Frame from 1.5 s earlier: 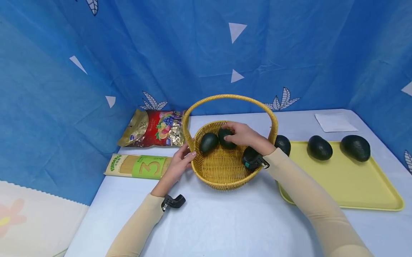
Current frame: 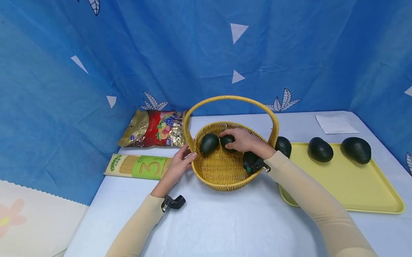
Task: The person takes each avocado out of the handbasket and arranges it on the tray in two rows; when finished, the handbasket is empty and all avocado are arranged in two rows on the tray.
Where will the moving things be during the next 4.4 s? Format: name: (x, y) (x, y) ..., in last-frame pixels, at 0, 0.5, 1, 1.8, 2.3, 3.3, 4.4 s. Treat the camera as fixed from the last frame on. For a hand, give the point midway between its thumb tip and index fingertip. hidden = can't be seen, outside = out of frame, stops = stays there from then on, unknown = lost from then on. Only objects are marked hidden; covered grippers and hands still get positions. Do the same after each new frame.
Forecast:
dark green avocado: (229, 143) (230, 146) (247, 154) (294, 171) (297, 177) (295, 189) (292, 193)
right hand: (222, 141) (223, 145) (245, 154) (295, 170) (297, 175) (291, 185) (297, 171)

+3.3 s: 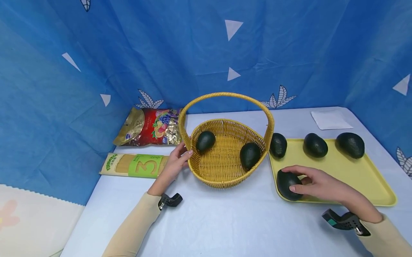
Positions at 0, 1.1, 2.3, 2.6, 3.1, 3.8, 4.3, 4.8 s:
dark green avocado: (205, 141) (205, 141) (205, 141) (205, 141) (205, 143) (205, 144) (206, 145) (216, 148)
right hand: (287, 181) (293, 167) (207, 134) (204, 133) (200, 138) (199, 142) (199, 145) (210, 145)

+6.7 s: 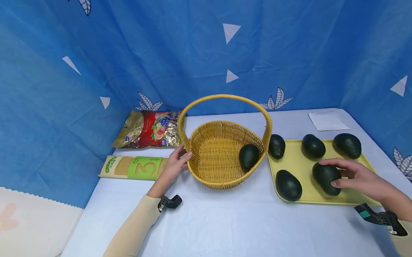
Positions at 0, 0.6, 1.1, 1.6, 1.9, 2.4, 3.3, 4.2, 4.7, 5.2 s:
dark green avocado: (327, 178) (329, 185) (322, 184) (314, 185) (317, 184) (329, 183) (327, 184) (330, 180) stops
right hand: (326, 173) (326, 180) (327, 179) (318, 178) (315, 178) (328, 176) (324, 175) (334, 165) (306, 155) (250, 162)

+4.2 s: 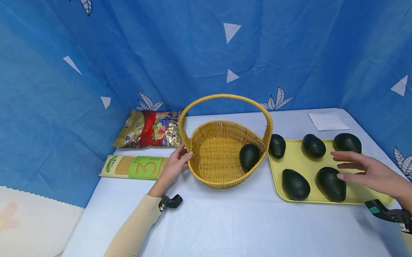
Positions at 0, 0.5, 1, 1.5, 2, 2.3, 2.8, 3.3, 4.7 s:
dark green avocado: (250, 156) (250, 156) (250, 156) (246, 157) (243, 157) (239, 158) (238, 157) (235, 156) (351, 165)
right hand: (335, 165) (307, 155) (251, 162) (237, 151) (234, 156) (229, 158) (229, 159) (227, 156) (351, 157)

